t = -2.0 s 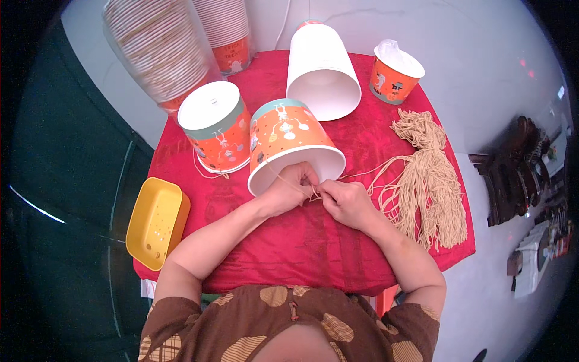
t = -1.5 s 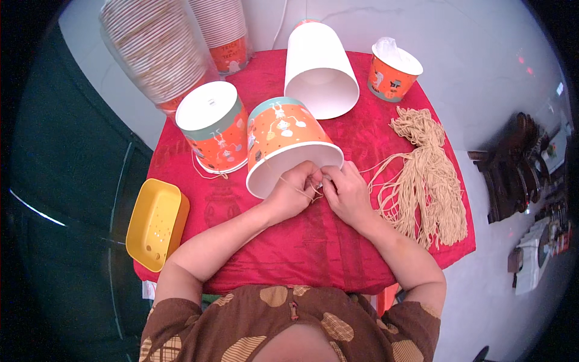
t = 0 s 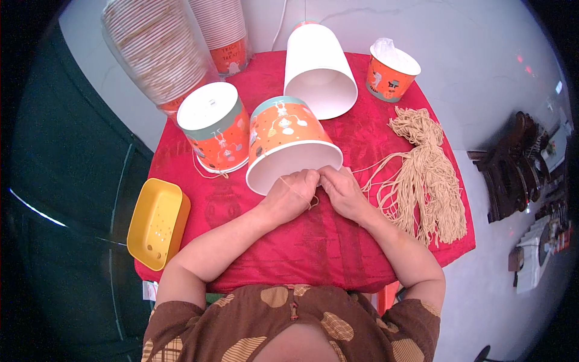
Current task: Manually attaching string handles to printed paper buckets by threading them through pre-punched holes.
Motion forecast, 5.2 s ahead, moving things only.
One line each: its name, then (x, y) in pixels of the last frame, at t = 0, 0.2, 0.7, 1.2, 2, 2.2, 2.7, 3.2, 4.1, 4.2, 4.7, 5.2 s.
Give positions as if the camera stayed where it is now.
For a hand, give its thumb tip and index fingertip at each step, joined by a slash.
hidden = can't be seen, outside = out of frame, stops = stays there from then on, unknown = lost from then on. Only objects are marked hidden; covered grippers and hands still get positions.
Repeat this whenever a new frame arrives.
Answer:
tan string handle: (305, 200) (305, 203) (296, 201) (295, 197) (294, 211) (295, 205) (298, 200) (301, 190) (308, 179) (310, 177) (306, 185) (320, 184)
left hand: (310, 186)/(309, 179) (311, 188)/(309, 181) (308, 182)/(305, 180) (303, 176)/(301, 174) (319, 193)/(316, 194) (318, 182)/(316, 189) (323, 185)/(322, 190) (317, 181)/(316, 182) (307, 181)/(315, 181) (309, 181)/(314, 182) (313, 185)/(313, 183) (316, 184)/(315, 183)
right hand: (323, 179)/(318, 174) (323, 181)/(321, 178) (323, 187)/(325, 185) (325, 196)/(326, 193) (326, 193)/(326, 190) (323, 193)/(325, 189) (326, 189)/(328, 186) (325, 189)/(326, 188) (328, 201)/(337, 196) (333, 194)/(341, 188) (328, 190)/(332, 189) (331, 199)/(335, 198)

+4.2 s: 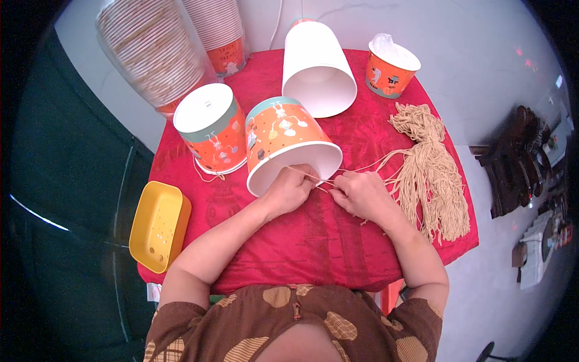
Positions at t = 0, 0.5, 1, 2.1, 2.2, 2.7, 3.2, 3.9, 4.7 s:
tan string handle: (309, 176) (306, 185) (320, 184) (304, 185) (303, 182) (304, 183) (303, 186) stops
left hand: (308, 181)/(314, 181) (312, 184)/(313, 182) (316, 184)/(315, 183) (315, 175)/(314, 178) (316, 175)/(314, 179) (313, 169)/(314, 168) (307, 174)/(315, 169) (312, 182)/(308, 182) (309, 180)/(307, 180)
right hand: (333, 193)/(341, 187) (328, 190)/(333, 188) (331, 198)/(335, 197) (325, 182)/(327, 176) (326, 181)/(328, 178) (322, 180)/(325, 176) (322, 177)/(327, 177) (321, 178)/(326, 172) (318, 183)/(323, 182)

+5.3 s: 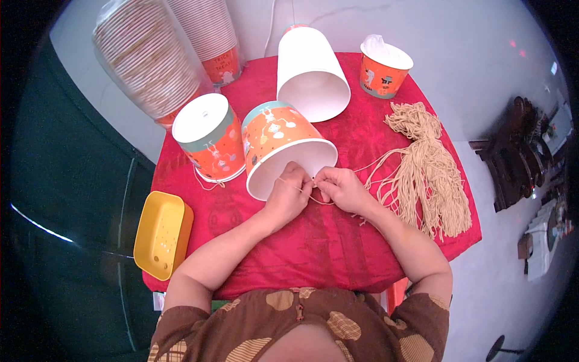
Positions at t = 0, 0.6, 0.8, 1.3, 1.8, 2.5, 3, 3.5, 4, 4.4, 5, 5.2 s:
orange printed paper bucket: (286, 148) (286, 148) (285, 148) (285, 149) (285, 150) (289, 147) (314, 121) (249, 61) (230, 60) (240, 60) (294, 71) (246, 62)
tan string handle: (306, 195) (305, 193) (305, 194) (304, 191) (304, 189) (312, 196) (333, 177) (278, 148) (269, 156) (288, 163) (316, 171) (288, 155)
left hand: (308, 183)/(305, 183) (310, 184)/(307, 185) (308, 183)/(305, 185) (306, 181)/(303, 183) (306, 181)/(302, 183) (308, 181)/(304, 182) (314, 224)/(323, 206) (160, 72)/(210, 55) (165, 69)/(197, 54) (174, 75)/(198, 51) (246, 112)/(215, 70) (171, 66)/(208, 47)
right hand: (321, 184)/(319, 187) (318, 184)/(318, 185) (322, 186)/(323, 184) (326, 190)/(327, 187) (328, 194)/(328, 188) (327, 175)/(333, 181) (358, 146)/(356, 161) (333, 73)/(335, 76) (337, 72)/(335, 63) (311, 73)/(319, 67) (335, 70)/(342, 61) (328, 71)/(333, 73)

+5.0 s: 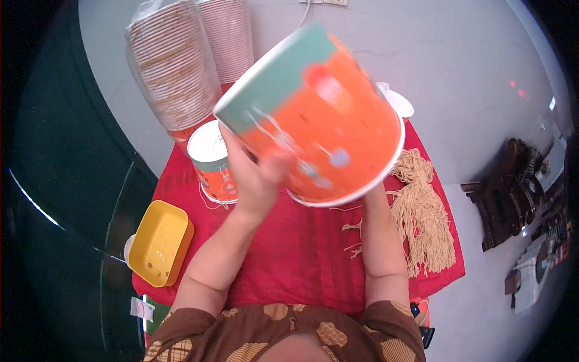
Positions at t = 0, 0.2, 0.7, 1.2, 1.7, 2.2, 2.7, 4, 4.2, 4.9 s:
orange printed paper bucket: (315, 119) (271, 101) (272, 108) (277, 107) (273, 104) (281, 102) (286, 107) (286, 109) (288, 129) (285, 183)
tan string handle: (317, 205) (295, 188) (291, 180) (290, 183) (296, 180) (325, 155) (345, 164) (336, 130) (334, 140) (312, 203)
left hand: (276, 151)/(244, 102) (207, 90)/(238, 78) (206, 90)/(241, 85) (207, 91)/(246, 82) (213, 90)/(246, 82) (234, 101)/(263, 89) (241, 103)/(267, 95) (257, 111)/(241, 112) (253, 112)/(243, 112) (266, 152)/(252, 141)
right hand: (345, 118)/(351, 110) (339, 119)/(343, 120) (338, 128)/(340, 118) (337, 119)/(341, 113) (336, 116)/(345, 103) (270, 172)/(273, 154) (276, 167)/(286, 164) (336, 129)/(345, 133) (339, 137)/(349, 144) (311, 196)/(311, 204)

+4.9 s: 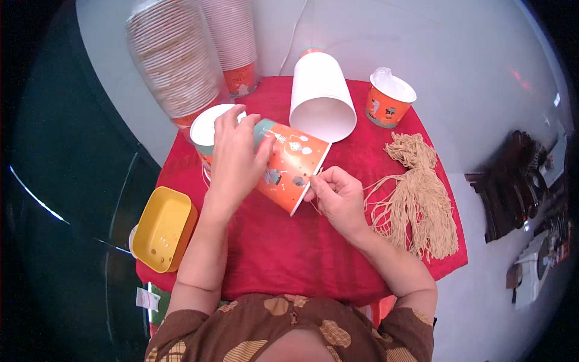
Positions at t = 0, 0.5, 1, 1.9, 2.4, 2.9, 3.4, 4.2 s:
orange printed paper bucket: (287, 165) (288, 182) (288, 183) (290, 180) (291, 181) (329, 133) (302, 153) (292, 155)
tan string handle: (314, 186) (302, 191) (297, 199) (297, 200) (298, 214) (358, 167) (336, 210) (338, 182)
left hand: (267, 134)/(253, 123) (283, 182)/(290, 177) (296, 192)/(292, 185) (291, 179)/(286, 181) (295, 180)/(289, 176) (263, 145)/(254, 118) (258, 137)/(253, 146) (254, 135)/(248, 144)
right hand: (313, 178)/(313, 186) (301, 207)/(297, 196) (302, 212)/(299, 200) (312, 205)/(314, 195) (330, 177)/(333, 174) (339, 174)/(335, 185) (344, 172)/(337, 187) (371, 168)/(372, 153)

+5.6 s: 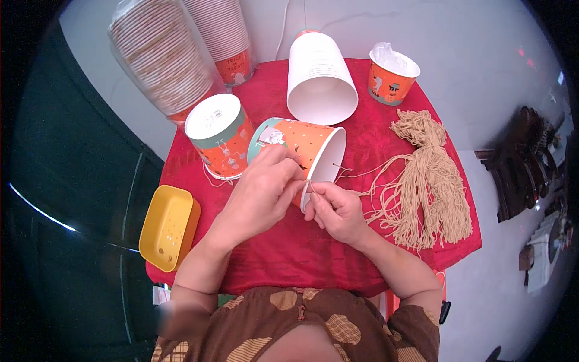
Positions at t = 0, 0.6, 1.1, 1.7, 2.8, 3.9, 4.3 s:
orange printed paper bucket: (299, 160) (299, 157) (299, 150) (322, 132) (120, 143) (164, 109) (195, 185)
tan string handle: (315, 186) (308, 186) (341, 174) (366, 176) (158, 183) (199, 163) hidden
left hand: (297, 187)/(295, 178) (287, 175)/(284, 174) (272, 153)/(264, 163) (272, 143)/(288, 124) (99, 158)/(79, 149) (135, 119)/(126, 106) (101, 182)/(151, 108)
right hand: (313, 197)/(304, 192) (317, 197)/(312, 195) (300, 199)/(307, 197) (317, 192)/(319, 188) (305, 217)/(298, 208) (306, 213)/(303, 208) (308, 214)/(310, 176)

